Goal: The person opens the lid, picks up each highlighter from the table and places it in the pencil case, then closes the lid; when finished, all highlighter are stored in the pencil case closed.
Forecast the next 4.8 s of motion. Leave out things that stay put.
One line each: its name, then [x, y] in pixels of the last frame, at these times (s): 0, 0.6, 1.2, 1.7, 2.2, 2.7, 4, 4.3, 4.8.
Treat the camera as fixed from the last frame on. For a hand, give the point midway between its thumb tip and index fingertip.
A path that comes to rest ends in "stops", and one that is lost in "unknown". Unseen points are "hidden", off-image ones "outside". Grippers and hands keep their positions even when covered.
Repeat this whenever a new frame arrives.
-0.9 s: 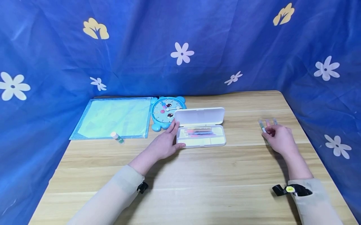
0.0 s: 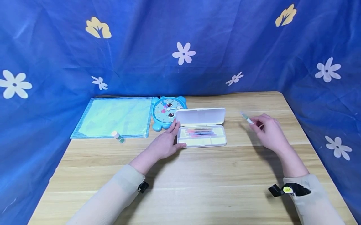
pale green highlighter: [252, 123] [219, 127] [196, 139] [195, 143] stops
right hand: [241, 122] [209, 127] [188, 139] [186, 143] [184, 143] [194, 138] [260, 130] [262, 133] [262, 132]

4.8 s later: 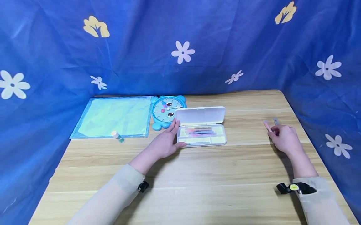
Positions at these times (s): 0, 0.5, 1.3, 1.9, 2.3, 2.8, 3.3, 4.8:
pink highlighter: [270, 130] [260, 123] [224, 124] [197, 136] [192, 141] stops
right hand: [261, 131] [252, 124] [212, 125] [188, 137] [185, 141] [195, 133] [231, 124] [271, 128]

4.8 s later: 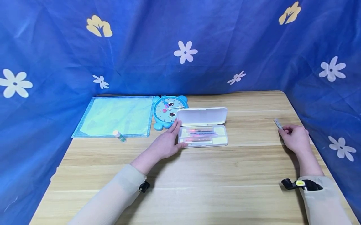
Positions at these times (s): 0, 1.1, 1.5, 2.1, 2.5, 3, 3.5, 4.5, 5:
blue-green highlighter: [281, 129] [250, 118] [232, 119] [204, 132] [197, 139] [196, 142] stops
right hand: [273, 129] [241, 119] [221, 121] [194, 133] [187, 139] [185, 142] [185, 142] [210, 120] [221, 107]

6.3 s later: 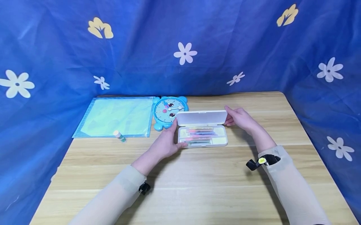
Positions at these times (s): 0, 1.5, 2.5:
right hand: [215, 114] [214, 127] [212, 133]

